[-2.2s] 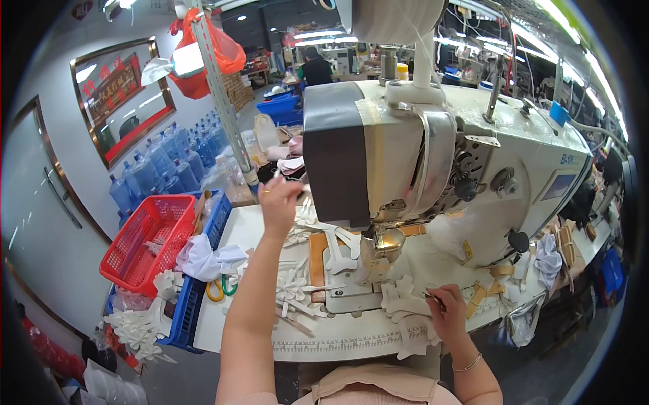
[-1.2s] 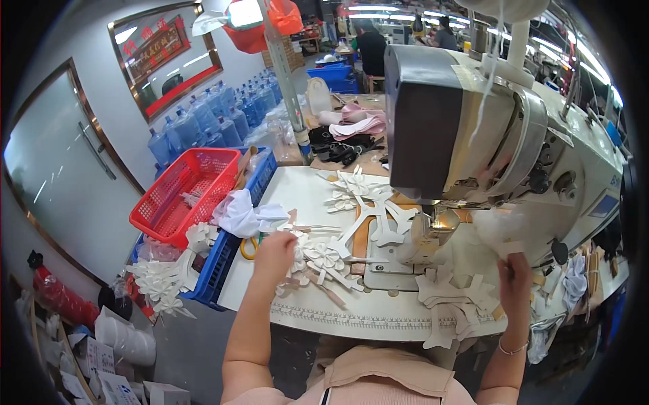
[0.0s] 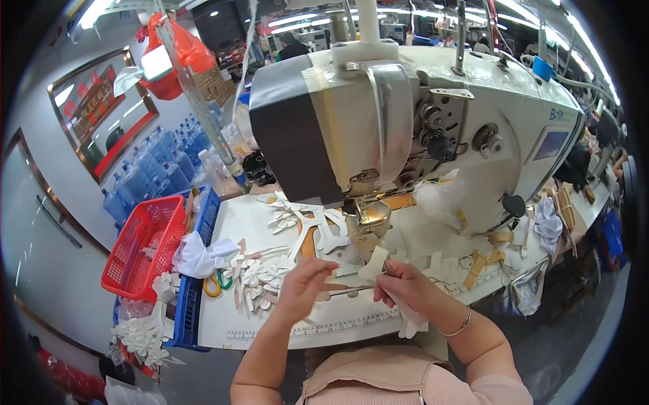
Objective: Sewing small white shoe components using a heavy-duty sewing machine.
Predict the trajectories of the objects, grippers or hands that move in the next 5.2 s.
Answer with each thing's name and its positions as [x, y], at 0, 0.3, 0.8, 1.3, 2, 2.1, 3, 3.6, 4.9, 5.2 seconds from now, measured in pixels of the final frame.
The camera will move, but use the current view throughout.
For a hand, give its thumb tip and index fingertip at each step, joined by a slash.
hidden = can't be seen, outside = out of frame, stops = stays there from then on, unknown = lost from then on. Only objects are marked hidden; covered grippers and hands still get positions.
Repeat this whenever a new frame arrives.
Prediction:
metal thread snips: [386, 270] [374, 273] [364, 283] [365, 285] [384, 266] [385, 261] [388, 221] [384, 227] hidden [410, 214]
white branched shoe upper piece: [379, 273] [364, 274] [352, 281] [352, 283] [373, 264] [374, 257] [369, 219] [370, 221] [373, 232] [366, 231]
white flower strap piece: [327, 286] [315, 279] [320, 289] [325, 291] [348, 279] [338, 278] [337, 241] [338, 239] [374, 257] [365, 258]
left hand: [320, 271]/[330, 263] [307, 288]/[313, 280] [334, 293]/[332, 288] [340, 295]/[335, 291] [356, 275]/[353, 275] [356, 262]/[354, 263] [359, 216]/[354, 177] [355, 214]/[357, 188] [363, 242]/[372, 229] [342, 220]/[345, 212]
right hand: [378, 280]/[379, 286] [365, 283]/[365, 289] [355, 293]/[347, 289] [349, 294]/[348, 294] [368, 271]/[371, 276] [381, 249]/[381, 249] [373, 230]/[368, 208] [369, 236]/[369, 208] [390, 199]/[388, 193] [408, 211]/[400, 202]

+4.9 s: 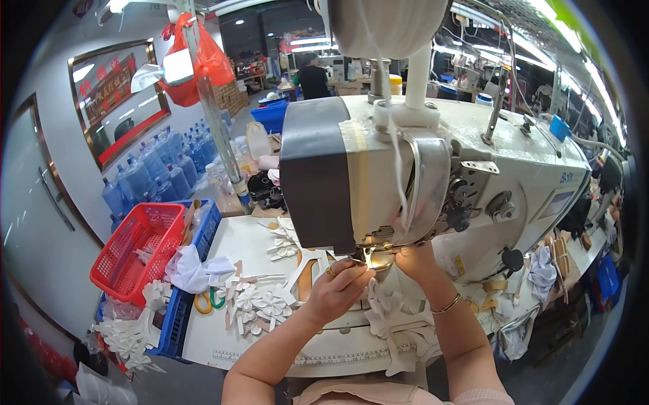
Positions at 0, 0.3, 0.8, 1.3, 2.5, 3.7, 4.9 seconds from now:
metal thread snips: hidden [411, 260] [384, 277] [382, 273] [392, 266] [422, 269] [352, 325]
white branched shoe upper piece: [373, 275] [367, 273] [368, 270] [365, 263] [368, 277] [382, 275] [327, 306]
white flower strap piece: [371, 300] [362, 299] [361, 286] [346, 272] [351, 263] [351, 266] [326, 356]
left hand: [362, 283]/[373, 273] [343, 259]/[348, 252] [346, 278]/[360, 267] [344, 259]/[348, 255] [343, 262]/[350, 257] [348, 266]/[353, 264] [330, 327]/[335, 319]
right hand: [393, 243]/[392, 237] [409, 257]/[403, 248] [394, 275]/[382, 261] [391, 269]/[378, 258] [398, 269]/[385, 255] [419, 277]/[419, 255] [362, 330]/[366, 321]

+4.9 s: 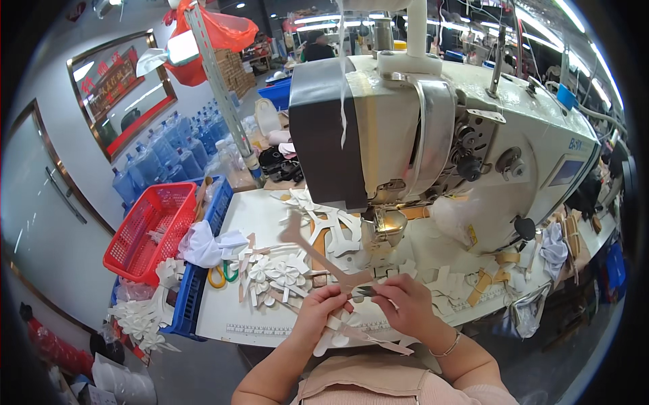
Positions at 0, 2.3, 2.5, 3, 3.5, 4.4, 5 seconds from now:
metal thread snips: [365, 292] [418, 295] [419, 290] [485, 255] [429, 275] [396, 282] [392, 286]
white branched shoe upper piece: [340, 273] [342, 223] stops
white flower strap piece: [340, 326] [298, 206] stops
white branched shoe upper piece: hidden [406, 292] [406, 289] [471, 232] [408, 268] [380, 281] [378, 284]
white flower strap piece: hidden hidden hidden [301, 278] [338, 285] [351, 289] [350, 291]
left hand: [343, 295]/[348, 287] [305, 222]/[302, 222] [262, 259]/[262, 256] [302, 292]/[302, 287] [333, 279]/[337, 274] [359, 291]/[357, 289] [359, 293]/[359, 292]
right hand: [375, 297]/[379, 287] [418, 294]/[413, 286] [423, 290]/[418, 286] [470, 249]/[469, 243] [415, 272]/[415, 276] [381, 289]/[381, 295] [378, 292]/[380, 299]

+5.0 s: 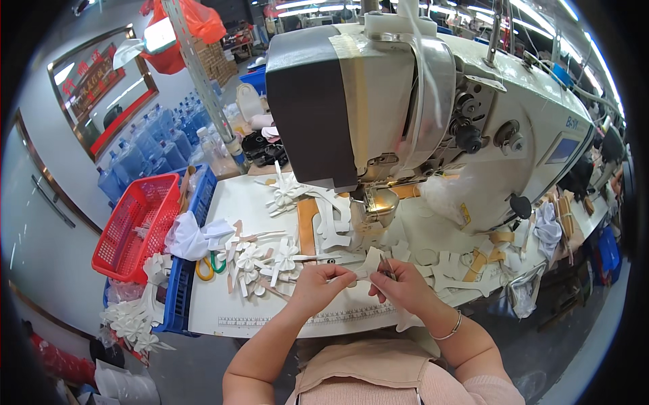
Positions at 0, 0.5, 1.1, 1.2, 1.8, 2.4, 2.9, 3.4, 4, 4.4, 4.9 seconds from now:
metal thread snips: [386, 268] [418, 237] [396, 216] [396, 216] [390, 226] hidden hidden [416, 203] [391, 222] stops
white branched shoe upper piece: [371, 266] [382, 236] [374, 207] [373, 207] [375, 209] [364, 214] [373, 223] [375, 223] [373, 213] [372, 210] [370, 208]
white flower strap piece: [343, 275] [344, 260] [344, 230] [344, 230] [343, 234] [343, 247] [374, 258] [390, 260] [370, 235] [368, 233] [345, 225]
left hand: [352, 277]/[351, 275] [361, 239]/[357, 243] [356, 203]/[359, 208] [356, 203]/[359, 207] [356, 201]/[356, 195] [353, 223]/[356, 214] [367, 227]/[375, 217] [343, 206]/[346, 198] [353, 222]/[358, 213] [353, 225]/[361, 212] [348, 200]/[349, 193]
right hand: [372, 276]/[374, 282] [404, 234]/[401, 231] [379, 212]/[379, 197] [379, 217]/[378, 196] [376, 228]/[382, 198] [399, 196]/[391, 178] [392, 184]/[388, 175] [411, 203]/[405, 192] [400, 212]/[384, 197] [397, 209]/[385, 198] [399, 217]/[385, 199]

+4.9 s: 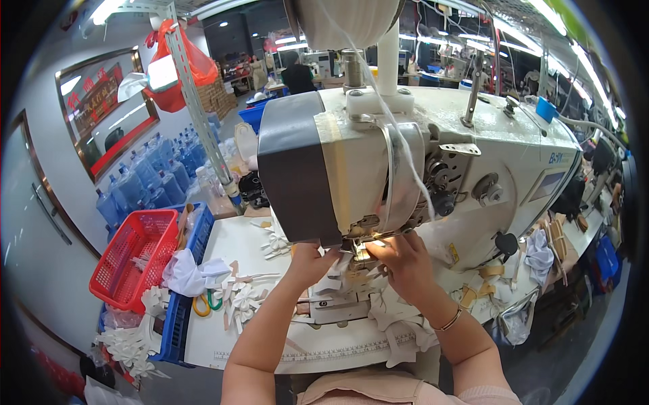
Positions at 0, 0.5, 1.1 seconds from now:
white branched shoe upper piece: [360, 255] [361, 256] [347, 274]
white flower strap piece: [337, 271] [340, 284] [334, 256]
left hand: [340, 248]/[341, 241] [350, 258]/[348, 255] [340, 253]/[345, 243]

